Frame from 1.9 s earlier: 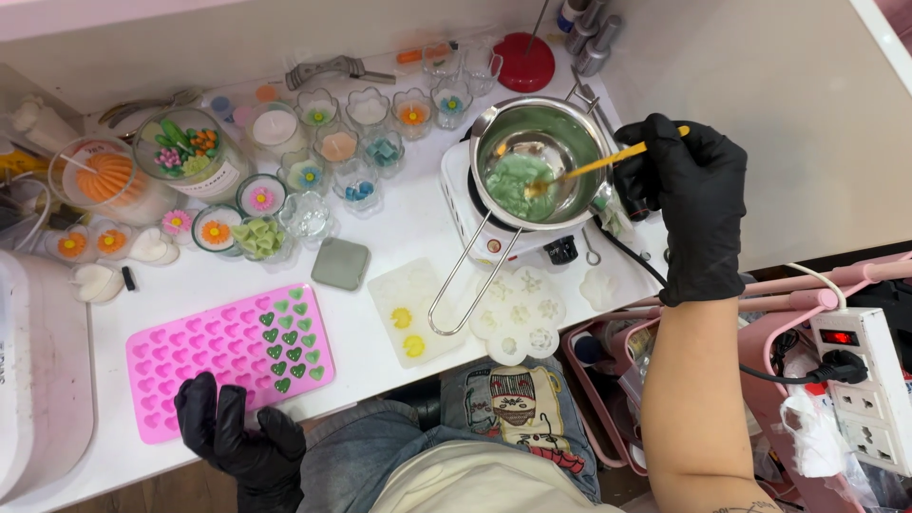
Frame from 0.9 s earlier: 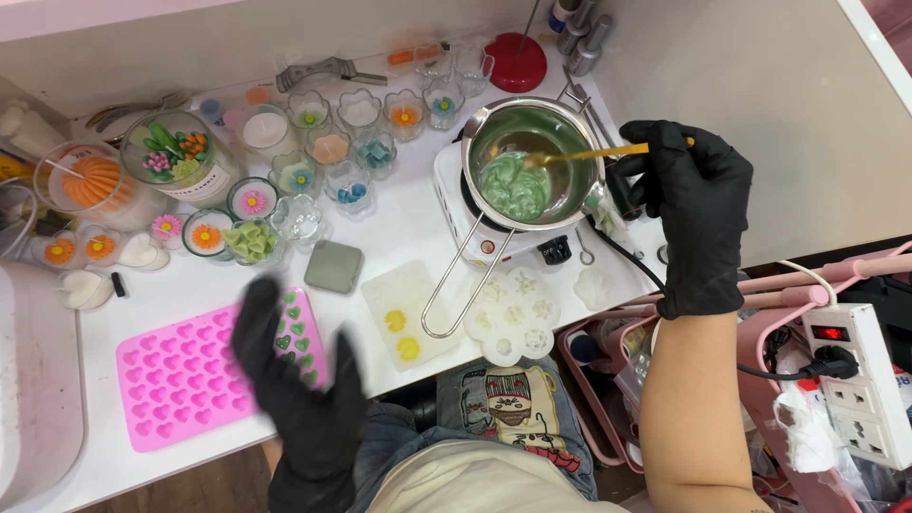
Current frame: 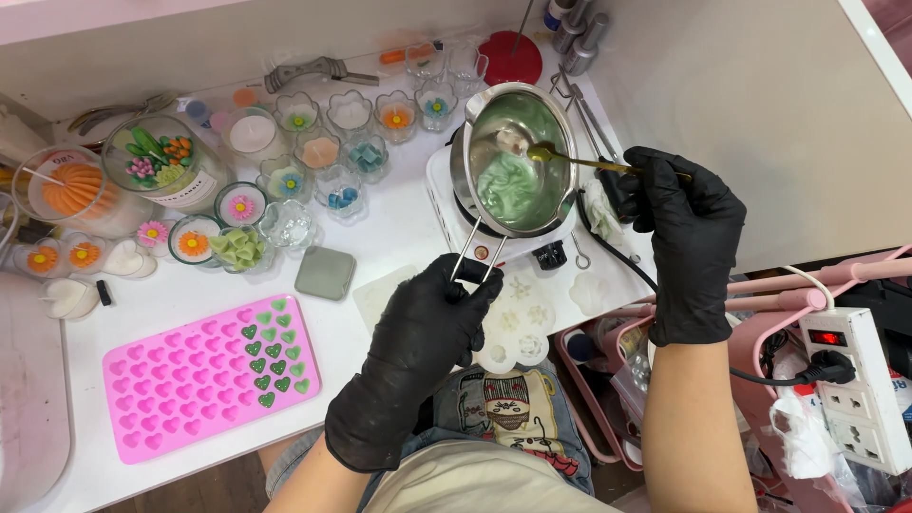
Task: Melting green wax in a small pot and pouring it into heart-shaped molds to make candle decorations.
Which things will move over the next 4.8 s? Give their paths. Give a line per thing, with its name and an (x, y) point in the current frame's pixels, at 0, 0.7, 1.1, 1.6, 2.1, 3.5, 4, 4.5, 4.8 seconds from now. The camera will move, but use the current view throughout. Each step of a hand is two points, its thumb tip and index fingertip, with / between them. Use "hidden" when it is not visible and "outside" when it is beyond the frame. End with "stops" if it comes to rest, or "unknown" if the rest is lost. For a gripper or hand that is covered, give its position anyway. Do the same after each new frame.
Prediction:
small steel melting pot with wire handle: (516, 160) (527, 166) (531, 164) (532, 164) (532, 164) (532, 170) (532, 170) (525, 168) (524, 168)
long thin gold spoon: (607, 165) (602, 169) (586, 203) (612, 191) (597, 181) (593, 194) (592, 190) (557, 192) (557, 192)
left hand: (499, 286)/(493, 286) (508, 300)/(505, 291) (506, 304)/(506, 288) (506, 308)/(506, 289) (504, 306)/(508, 287) (513, 291)/(512, 294) (495, 279)/(521, 289) (495, 286)/(512, 286) (495, 287)/(510, 285)
right hand: (657, 163)/(640, 155) (670, 174)/(645, 167) (641, 191)/(615, 191) (672, 172)/(642, 178) (676, 179)/(643, 180) (654, 187)/(632, 180) (650, 181)/(626, 172) (666, 205)/(647, 178) (585, 256)/(577, 255)

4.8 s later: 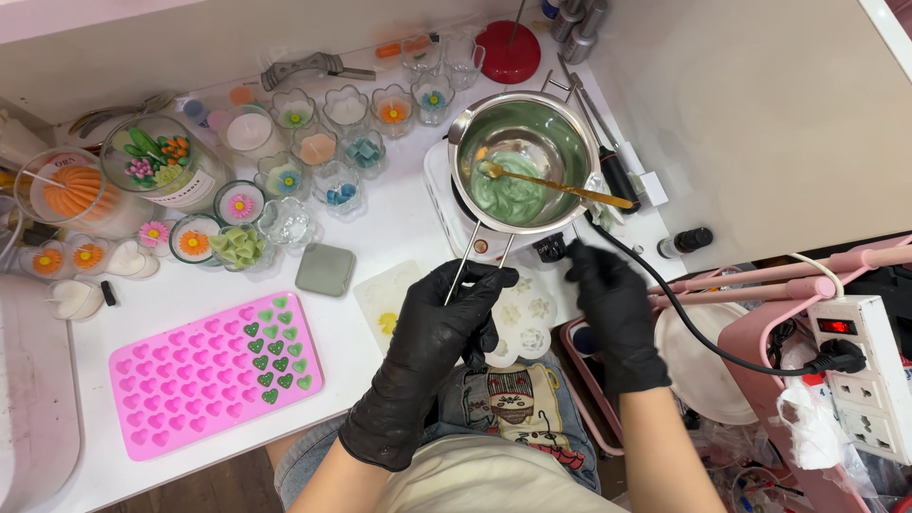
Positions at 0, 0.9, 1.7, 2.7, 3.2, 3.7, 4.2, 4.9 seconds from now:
small steel melting pot with wire handle: (522, 162) (520, 160) (521, 160) (507, 163) (472, 245) (325, 329) (190, 377) (135, 371)
long thin gold spoon: (557, 185) (557, 185) (557, 185) (557, 185) (507, 271) (398, 308) (300, 362) (249, 320)
left hand: (494, 282)/(509, 280) (495, 279)/(509, 280) (494, 277)/(515, 277) (478, 264)/(508, 266) (449, 390)/(460, 368) (339, 495)/(343, 469) outside/(233, 506) (209, 491)/(201, 482)
right hand: (585, 250)/(577, 250) (546, 258)/(570, 244) (532, 260)/(571, 242) (574, 254)/(579, 233) (565, 296)/(580, 251) (452, 328)/(430, 309) (337, 348)/(321, 341) (290, 317)/(286, 299)

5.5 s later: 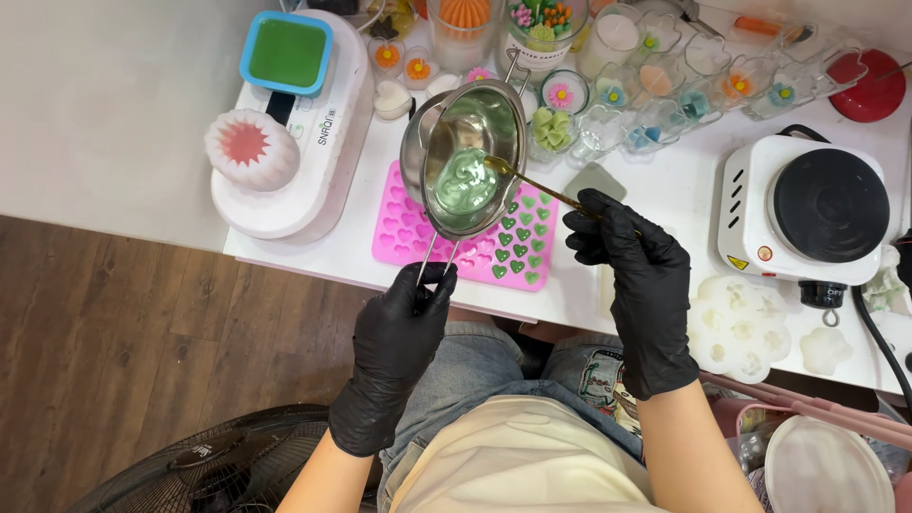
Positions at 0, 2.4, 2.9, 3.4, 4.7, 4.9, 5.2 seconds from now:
small steel melting pot with wire handle: (466, 158) (480, 143) (479, 142) (479, 143) (467, 139) stops
left hand: (450, 282)/(442, 266) (457, 267)/(449, 249) (457, 266)/(449, 248) (457, 265)/(449, 248) (457, 265)/(452, 258) stops

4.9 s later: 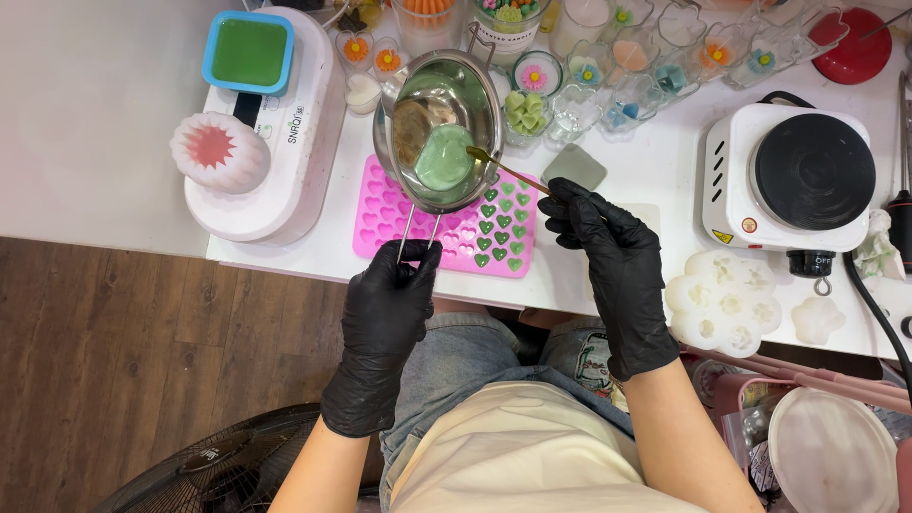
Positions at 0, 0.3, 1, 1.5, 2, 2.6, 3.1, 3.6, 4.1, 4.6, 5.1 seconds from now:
left hand: (439, 259)/(435, 252) (433, 261)/(431, 253) (421, 265)/(411, 252) (424, 265)/(414, 252) (424, 265)/(413, 250) (425, 266)/(416, 249) (427, 266)/(416, 249) (427, 265)/(416, 250) (426, 266)/(416, 251) (425, 265)/(416, 252) (425, 273)/(415, 259)

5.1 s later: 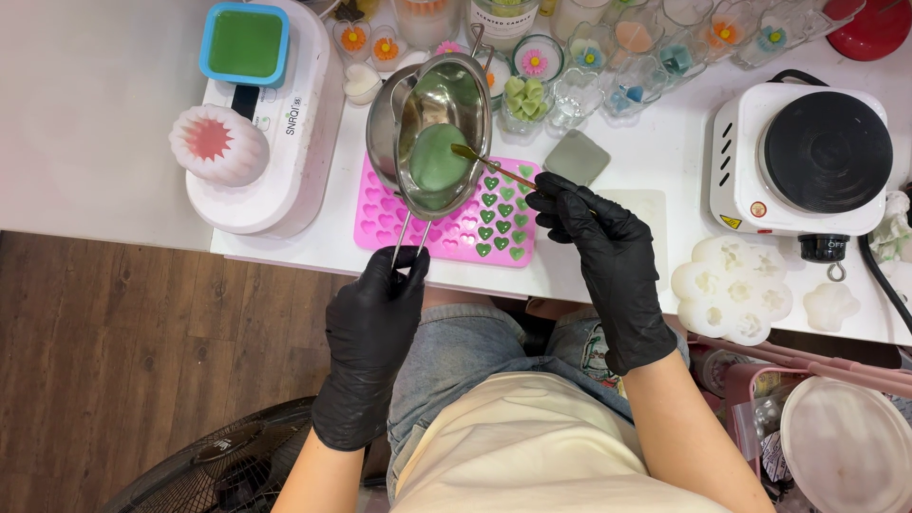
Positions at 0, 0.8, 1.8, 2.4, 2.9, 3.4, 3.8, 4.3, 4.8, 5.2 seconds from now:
small steel melting pot with wire handle: (432, 134) (436, 146) (436, 143) (427, 141) (423, 140) (430, 154) stops
left hand: (423, 266)/(414, 252) (424, 275)/(414, 258) (425, 274)/(415, 258) (423, 272)/(417, 260) (422, 273)/(417, 265) (419, 282)/(411, 269) stops
right hand: (568, 200)/(550, 178) (570, 204)/(548, 183) (570, 205)/(551, 184) (569, 206)/(551, 186) (568, 206)/(548, 187) (566, 210)/(546, 190) (567, 211)/(548, 190) (569, 211)/(549, 191) (567, 214)/(548, 192) (564, 220)/(547, 193)

